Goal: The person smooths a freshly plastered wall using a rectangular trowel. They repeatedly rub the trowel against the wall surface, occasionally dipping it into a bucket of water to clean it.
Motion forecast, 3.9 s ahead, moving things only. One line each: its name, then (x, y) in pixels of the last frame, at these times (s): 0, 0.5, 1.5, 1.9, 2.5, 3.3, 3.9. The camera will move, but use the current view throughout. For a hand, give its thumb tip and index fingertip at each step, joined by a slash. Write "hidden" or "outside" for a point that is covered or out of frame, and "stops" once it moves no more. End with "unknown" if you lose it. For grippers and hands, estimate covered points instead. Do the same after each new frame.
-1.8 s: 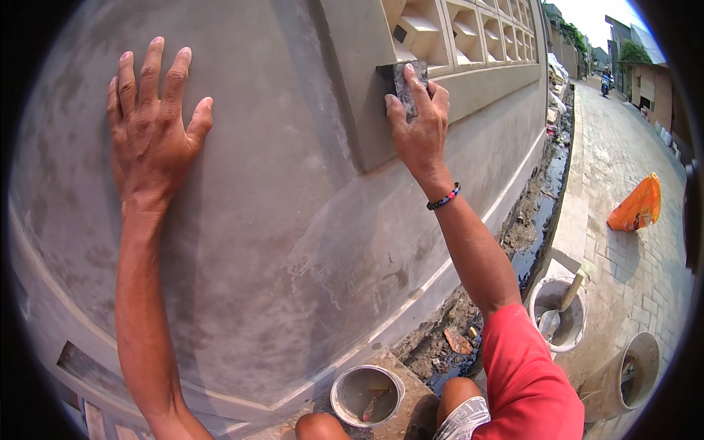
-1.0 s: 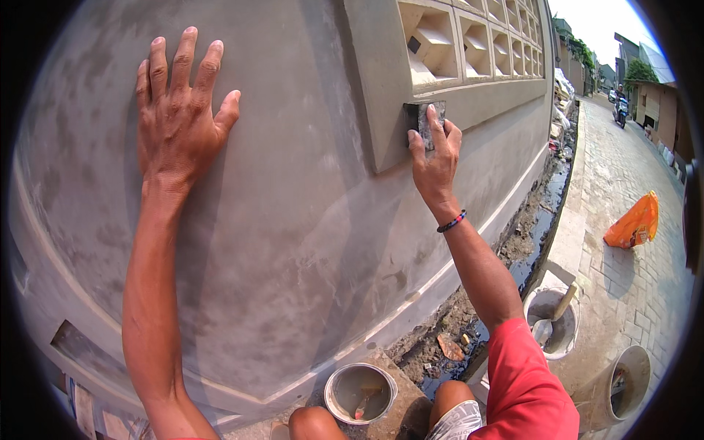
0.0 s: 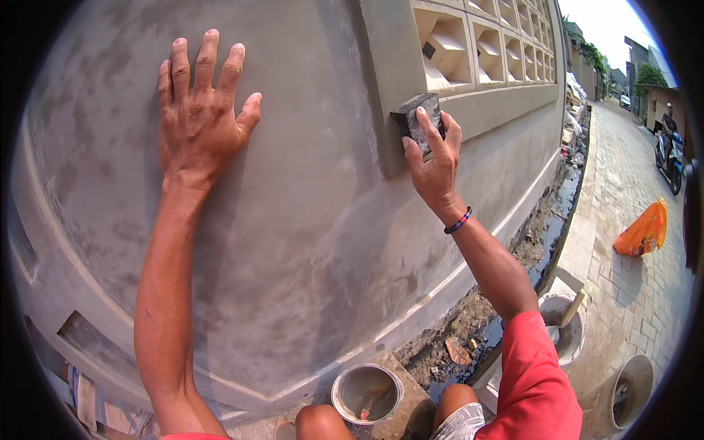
dark rectangular sponge trowel: (419, 121) (418, 115) (445, 120) (454, 122) (407, 139) (399, 96) hidden
right hand: (404, 134)/(414, 102) (403, 117)/(417, 85) (387, 30)/(399, 3) (426, 138)/(444, 110) (409, 147)/(425, 119) (388, 114)/(402, 81) (389, 23)/outside

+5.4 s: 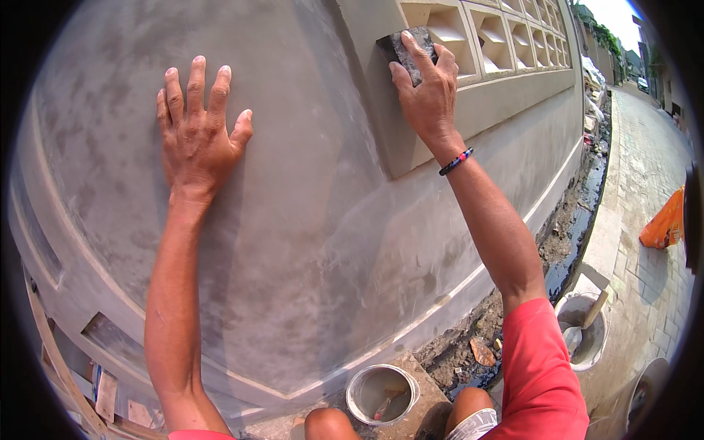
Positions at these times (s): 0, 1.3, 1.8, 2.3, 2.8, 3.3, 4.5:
dark rectangular sponge trowel: (409, 54) outside (382, 45) (418, 137) (436, 122) (404, 147) (399, 334)
right hand: (394, 74)/(402, 42) (362, 11)/outside (371, 64)/(377, 28) (406, 154)/(417, 123) (419, 135)/(433, 104) (390, 177)/(394, 142) (407, 344)/(398, 327)

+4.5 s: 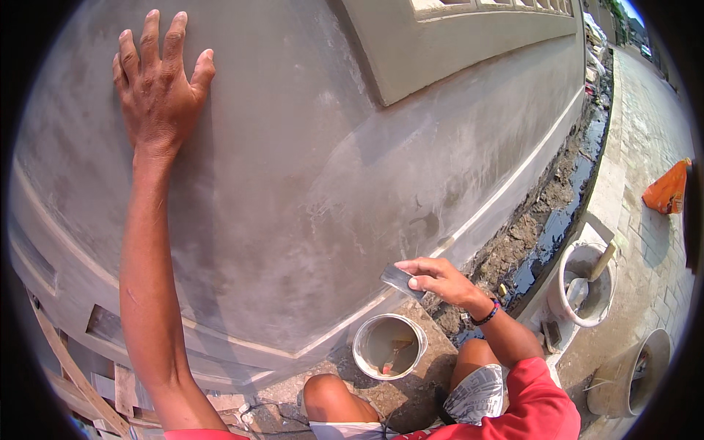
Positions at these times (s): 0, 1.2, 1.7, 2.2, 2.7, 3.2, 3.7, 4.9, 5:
dark rectangular sponge trowel: (403, 280) (386, 334) (376, 342) (386, 327) (388, 317) (409, 270) (344, 207) outside outside
left hand: (199, 49)/(185, 10) (219, 64)/(189, 28) unknown
right hand: (411, 292)/(401, 273) (395, 341)/(386, 331) (379, 345)/(379, 333) (382, 344)/(377, 320) (396, 317)/(389, 305) (444, 258)/(399, 256) (436, 254)/(394, 258) (453, 281)/(431, 284) (455, 280)/(433, 283)

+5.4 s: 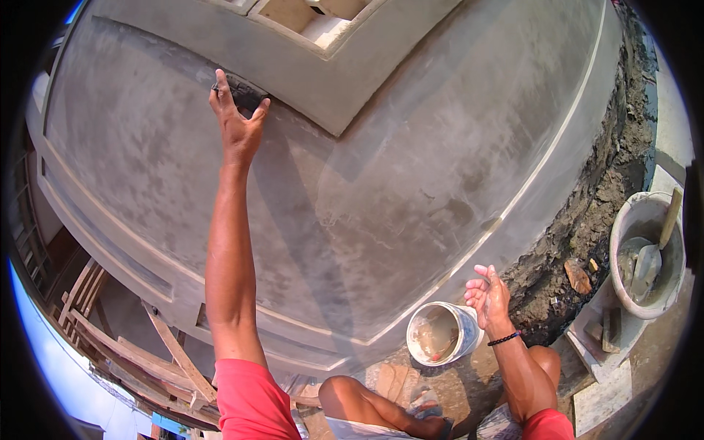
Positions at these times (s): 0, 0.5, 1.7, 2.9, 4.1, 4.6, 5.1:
dark rectangular sponge trowel: (242, 96) (268, 110) (326, 143) (268, 119) (216, 68) (204, 88) (278, 96)
left hand: (267, 98)/(220, 68) (293, 115)/(243, 82) (345, 155)/(300, 117) (298, 126)/(245, 98) (240, 76)/(195, 52) (231, 93)/(184, 75) (302, 109)/(252, 76)
right hand: (493, 266)/(476, 269) (486, 268)/(471, 271) (491, 266)/(477, 268) (506, 260)/(493, 262) (503, 259)/(493, 262) (497, 260)/(487, 263) (502, 259)/(493, 262)

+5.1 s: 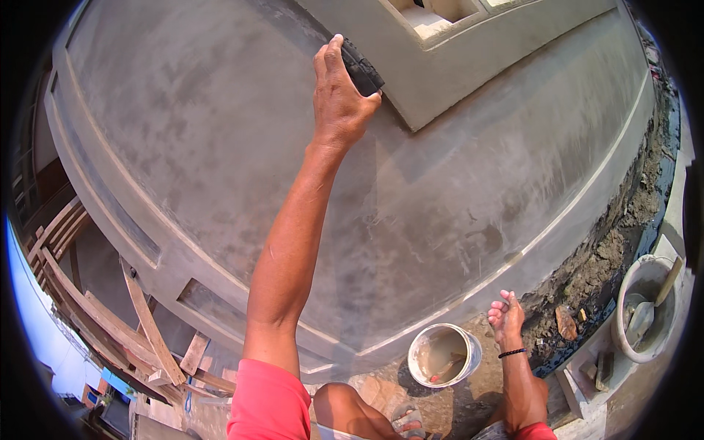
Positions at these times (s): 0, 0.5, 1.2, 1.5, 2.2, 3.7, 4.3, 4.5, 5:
dark rectangular sponge trowel: (360, 68) (432, 250) (436, 327) (461, 331) (441, 351) (432, 353) (510, 111) (452, 86) (504, 45)
left hand: (379, 91)/(341, 36) (442, 285)/(406, 210) (428, 359)/(426, 298) (335, 283)/(293, 247) (288, 238)/(263, 222) (288, 239)/(262, 222) (287, 240)/(262, 222) stops
right hand: (513, 291)/(502, 293) (508, 294)/(491, 294) (458, 333)/(432, 312) (459, 342)/(463, 321) (443, 356)/(447, 347) (431, 367)/(430, 341) (501, 123)/(520, 95) (456, 95)/(460, 61) (492, 58)/(505, 36)

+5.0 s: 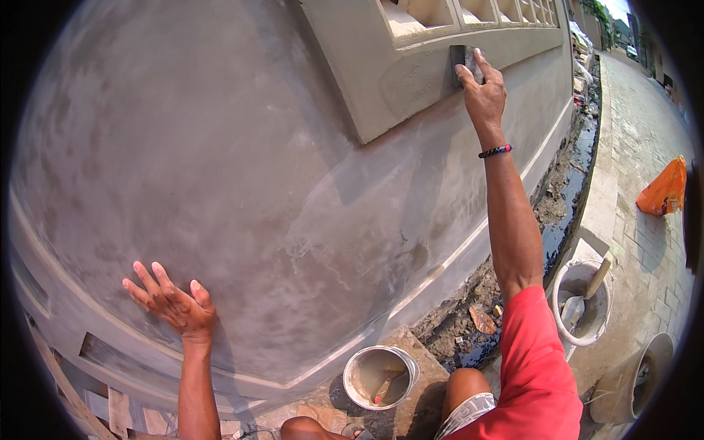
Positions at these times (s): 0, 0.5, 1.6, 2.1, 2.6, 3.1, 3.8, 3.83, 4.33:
dark rectangular sponge trowel: (464, 65) (465, 88) (437, 93) (379, 105) (415, 98) (467, 51) (477, 59) (465, 55) (471, 44)
right hand: (448, 75)/(467, 56) (449, 89)/(468, 69) (425, 96)/(447, 72) (383, 112)/(398, 73) (404, 106)/(425, 76) (459, 51)/(478, 41) (466, 56)/(484, 49) (457, 55)/(477, 45) (463, 43)/(479, 31)

